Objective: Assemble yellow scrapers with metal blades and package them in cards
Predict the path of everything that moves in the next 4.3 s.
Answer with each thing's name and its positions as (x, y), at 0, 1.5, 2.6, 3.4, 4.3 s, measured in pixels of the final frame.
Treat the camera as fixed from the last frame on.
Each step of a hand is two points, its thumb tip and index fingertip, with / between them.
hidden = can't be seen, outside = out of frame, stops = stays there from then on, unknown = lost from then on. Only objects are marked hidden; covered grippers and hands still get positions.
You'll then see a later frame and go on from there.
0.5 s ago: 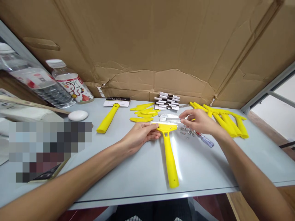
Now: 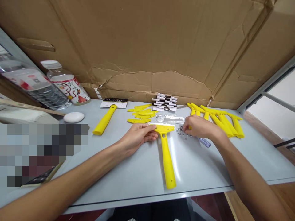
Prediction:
yellow scraper with metal blade: (166, 153) (170, 159) (171, 159) (170, 160) (166, 154)
left hand: (156, 127)/(159, 130) (162, 129)/(164, 135) (162, 129)/(164, 135) (162, 128)/(164, 135) (158, 124)/(161, 130)
right hand: (188, 132)/(186, 135) (172, 128)/(165, 131) (176, 130)/(162, 132) (174, 128)/(163, 130) (169, 130)/(171, 128)

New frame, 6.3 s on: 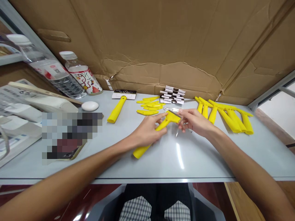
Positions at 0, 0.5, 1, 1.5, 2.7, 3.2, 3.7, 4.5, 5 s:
left hand: (167, 130)/(168, 113) (168, 127)/(165, 127) (175, 126)/(164, 130) (175, 128)/(164, 129) (172, 128)/(164, 130) (174, 130)/(164, 130) (176, 132)/(169, 130) (175, 132)/(165, 131) (173, 131)/(164, 130)
right hand: (175, 111)/(176, 118) (186, 108)/(186, 113) (194, 126)/(190, 128) (189, 117)/(187, 120) (180, 118)/(180, 120) (178, 121)/(178, 123) (177, 123)/(178, 125) (176, 120)/(178, 118) (187, 120)/(192, 117)

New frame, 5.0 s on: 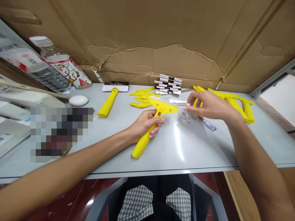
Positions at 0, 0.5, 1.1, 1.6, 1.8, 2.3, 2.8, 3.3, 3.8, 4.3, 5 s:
screwdriver with clear purple handle: (206, 123) (206, 123) (209, 125) (215, 129) (215, 129) (218, 128) (221, 129) (220, 129) (218, 128) (199, 127) (181, 120)
right hand: (184, 110)/(189, 108) (204, 119)/(203, 117) (205, 118)/(204, 120) unknown

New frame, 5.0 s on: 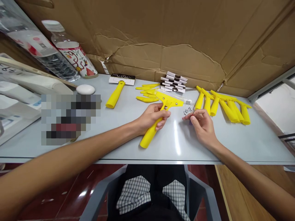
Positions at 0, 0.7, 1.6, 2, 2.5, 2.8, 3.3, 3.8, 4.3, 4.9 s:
screwdriver with clear purple handle: (190, 115) (187, 101) (188, 101) (189, 101) (189, 104) (189, 106) (188, 105) stops
left hand: (176, 117)/(165, 114) (172, 113)/(163, 115) (173, 116)/(165, 114) (173, 116)/(165, 114) (174, 117)/(166, 116) (173, 116)/(166, 116) (171, 114)/(166, 115) stops
right hand: (192, 116)/(194, 116) (186, 104)/(187, 105) (187, 103)/(184, 105) (188, 103)/(186, 105) (189, 106)/(189, 111) (185, 109)/(190, 113) (191, 107)/(196, 106) (191, 108)/(191, 104) (192, 107)/(192, 105) (192, 105)/(194, 103)

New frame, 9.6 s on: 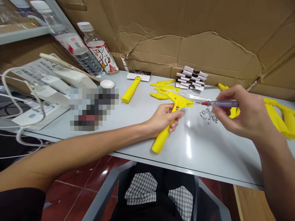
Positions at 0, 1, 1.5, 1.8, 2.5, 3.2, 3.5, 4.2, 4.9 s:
right hand: (213, 109)/(218, 103) (214, 108)/(218, 102) (213, 106)/(216, 103) (213, 104)/(217, 104) (211, 106)/(217, 104) (209, 110)/(209, 107) (208, 109)/(211, 107) (208, 108)/(211, 107) (207, 110)/(207, 109)

